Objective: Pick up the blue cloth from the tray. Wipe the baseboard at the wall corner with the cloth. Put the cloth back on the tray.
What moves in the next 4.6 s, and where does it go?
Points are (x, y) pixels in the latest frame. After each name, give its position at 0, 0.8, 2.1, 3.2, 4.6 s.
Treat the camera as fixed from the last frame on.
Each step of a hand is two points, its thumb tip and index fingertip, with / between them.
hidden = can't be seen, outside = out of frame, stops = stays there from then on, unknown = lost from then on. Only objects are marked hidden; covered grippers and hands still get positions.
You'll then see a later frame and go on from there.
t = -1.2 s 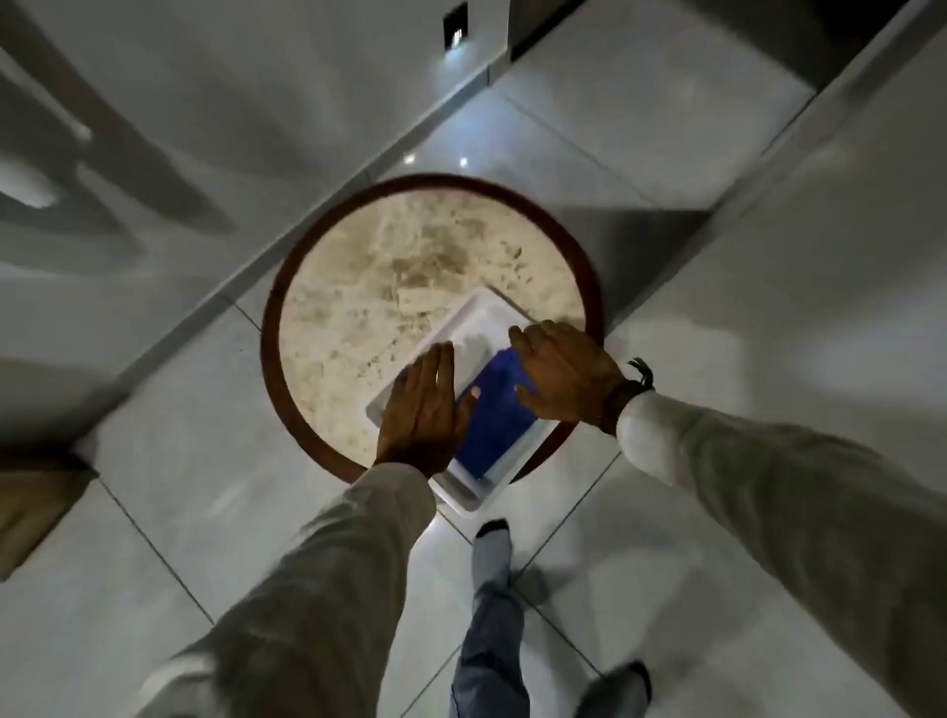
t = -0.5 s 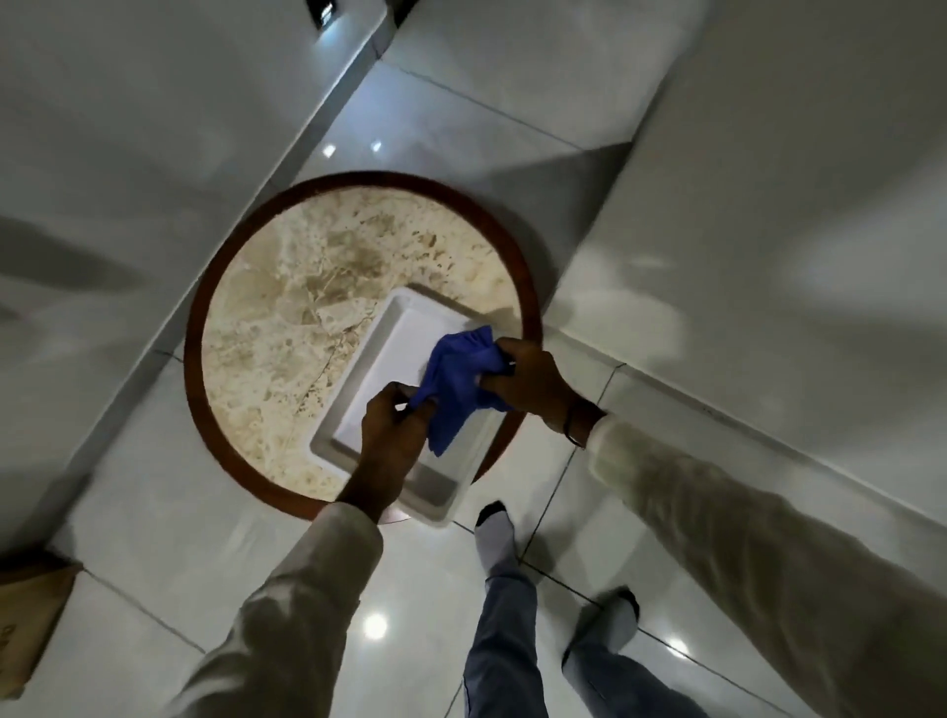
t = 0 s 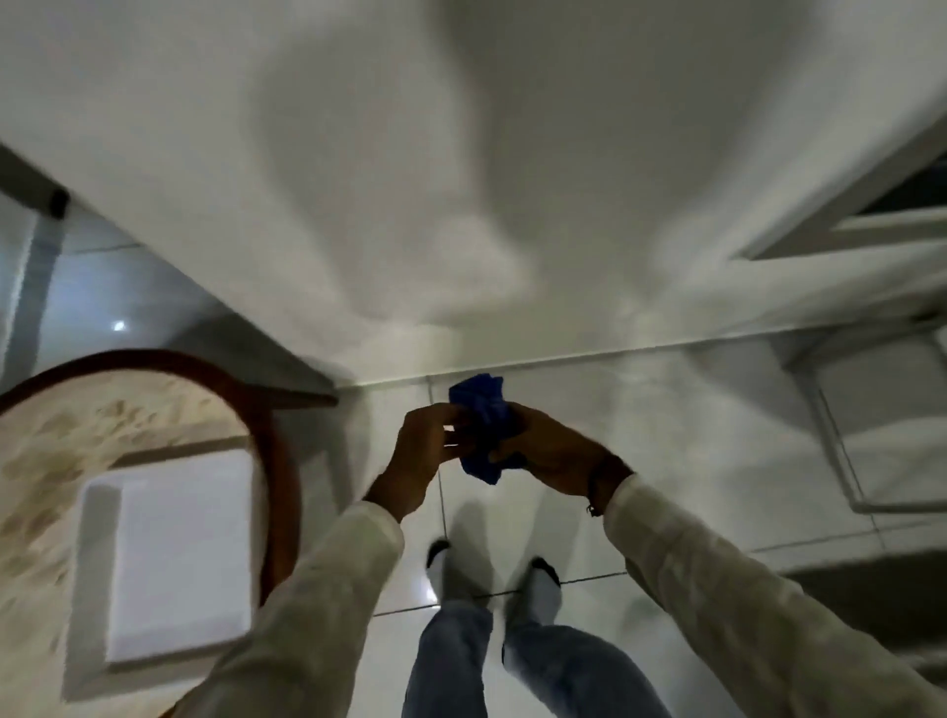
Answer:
blue cloth: (482, 425) (551, 387) (510, 375) (542, 389) (167, 571)
left hand: (455, 419)/(476, 419) (522, 359)/(543, 342) (518, 358)/(544, 349) (529, 385)/(541, 366) (138, 632)/(142, 622)
right hand: (498, 460)/(474, 421) (544, 389)/(551, 384) (503, 377)/(506, 372) (538, 390)/(536, 383) (189, 509)/(198, 509)

